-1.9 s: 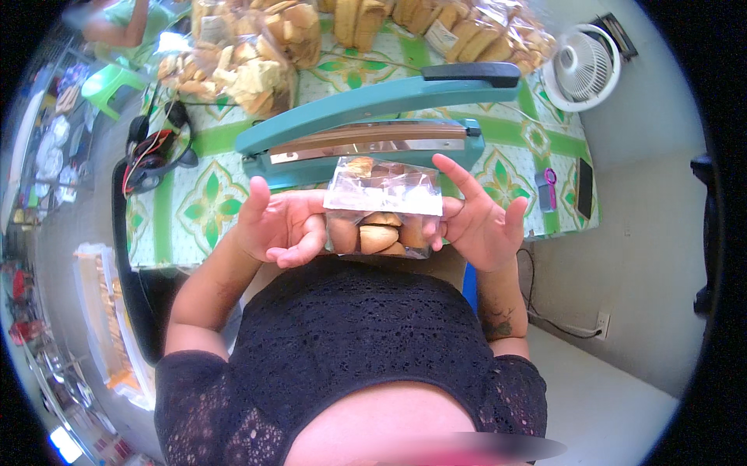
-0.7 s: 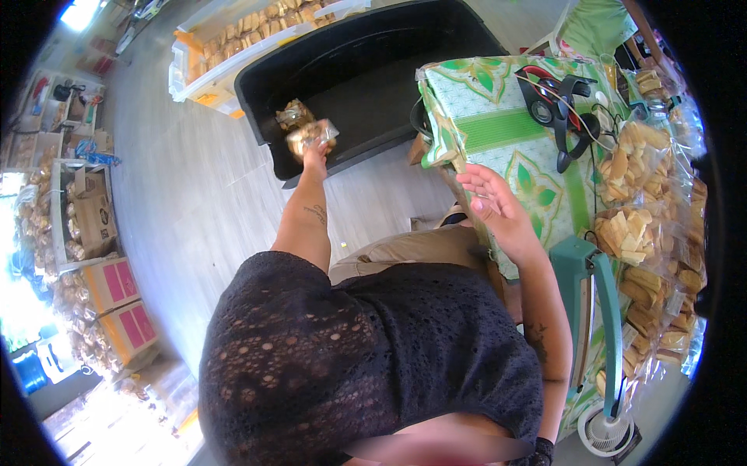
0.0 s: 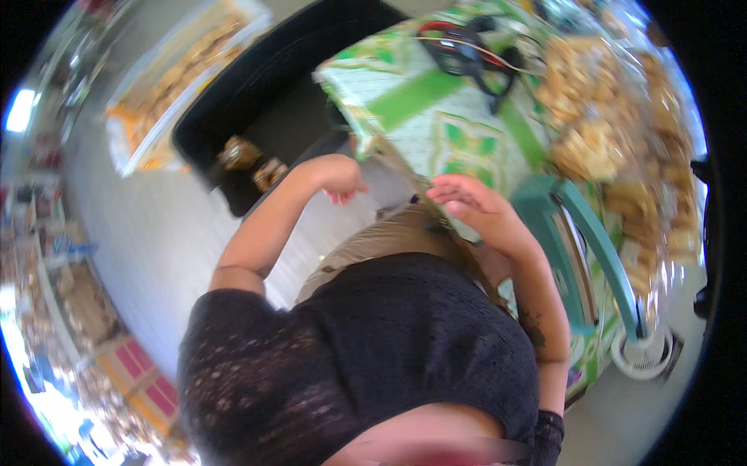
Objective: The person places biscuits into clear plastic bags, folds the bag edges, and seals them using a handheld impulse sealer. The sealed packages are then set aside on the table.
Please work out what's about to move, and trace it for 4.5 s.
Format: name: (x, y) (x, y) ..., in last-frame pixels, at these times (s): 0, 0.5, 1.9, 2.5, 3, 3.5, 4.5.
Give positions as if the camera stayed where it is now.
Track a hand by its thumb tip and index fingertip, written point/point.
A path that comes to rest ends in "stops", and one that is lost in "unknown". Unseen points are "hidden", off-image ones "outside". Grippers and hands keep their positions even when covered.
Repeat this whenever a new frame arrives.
open clear bag of biscuits: hidden hidden (581, 381) (572, 334) (586, 365) (572, 326) (567, 326)
left hand: (362, 191)/(345, 198) (612, 315)/(617, 305) (545, 353)/(594, 320) (532, 347)/(588, 290) (545, 361)/(608, 311) (575, 325)/(599, 275) (600, 280)/(597, 286)
right hand: (444, 209)/(432, 184) (619, 324)/(623, 326) (605, 403)/(611, 390) (560, 382)/(580, 335) (588, 387)/(621, 371) (596, 331)/(605, 314) (588, 332)/(594, 324)

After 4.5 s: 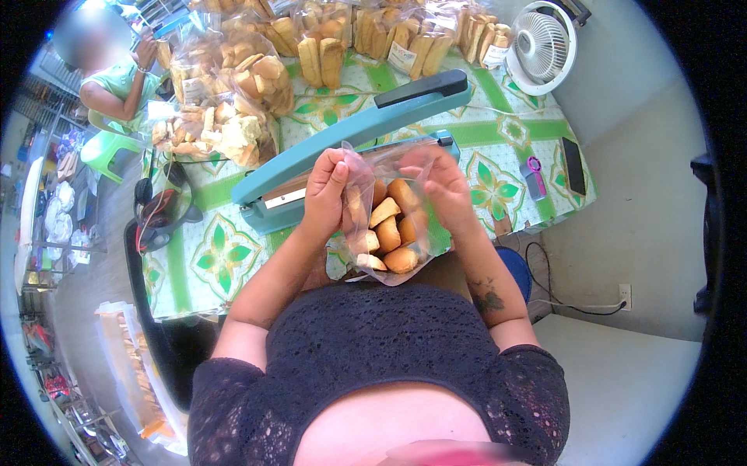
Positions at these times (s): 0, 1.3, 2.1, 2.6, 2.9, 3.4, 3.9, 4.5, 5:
left hand: (340, 163)/(349, 166) (338, 166)/(351, 165) (343, 172)/(349, 167) (362, 232)/(362, 195) (379, 239)/(372, 193) (371, 221)/(365, 208) (354, 208)/(335, 174) (352, 189)/(362, 189) (371, 209)/(371, 193)
right hand: (426, 175)/(421, 163) (418, 178)/(413, 173) (413, 170)/(410, 165) (422, 216)/(416, 185) (409, 244)/(414, 204) (405, 239)/(413, 227) (431, 208)/(422, 182) (421, 181)/(418, 175) (398, 237)/(404, 184)

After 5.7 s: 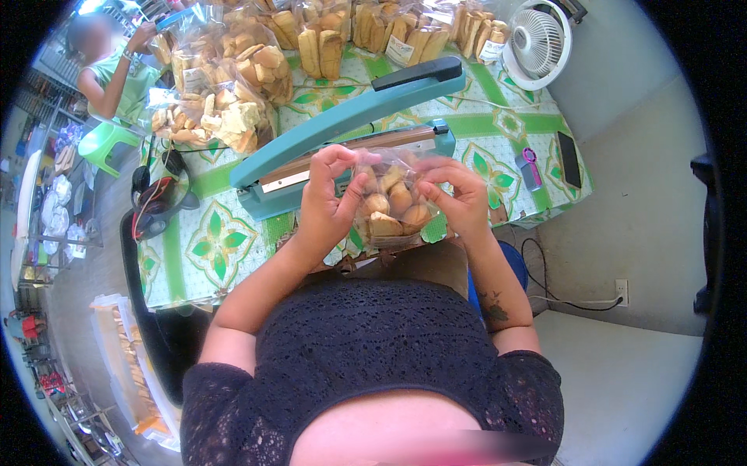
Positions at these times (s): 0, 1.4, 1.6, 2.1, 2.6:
left hand: (369, 177)/(359, 164) (349, 171)/(349, 172) (359, 181)/(358, 174) (389, 173)/(365, 141) (368, 189)/(372, 182)
right hand: (421, 188)/(421, 184) (420, 197)/(425, 196) (443, 182)/(436, 166) (410, 161)/(411, 153) (432, 187)/(427, 171)

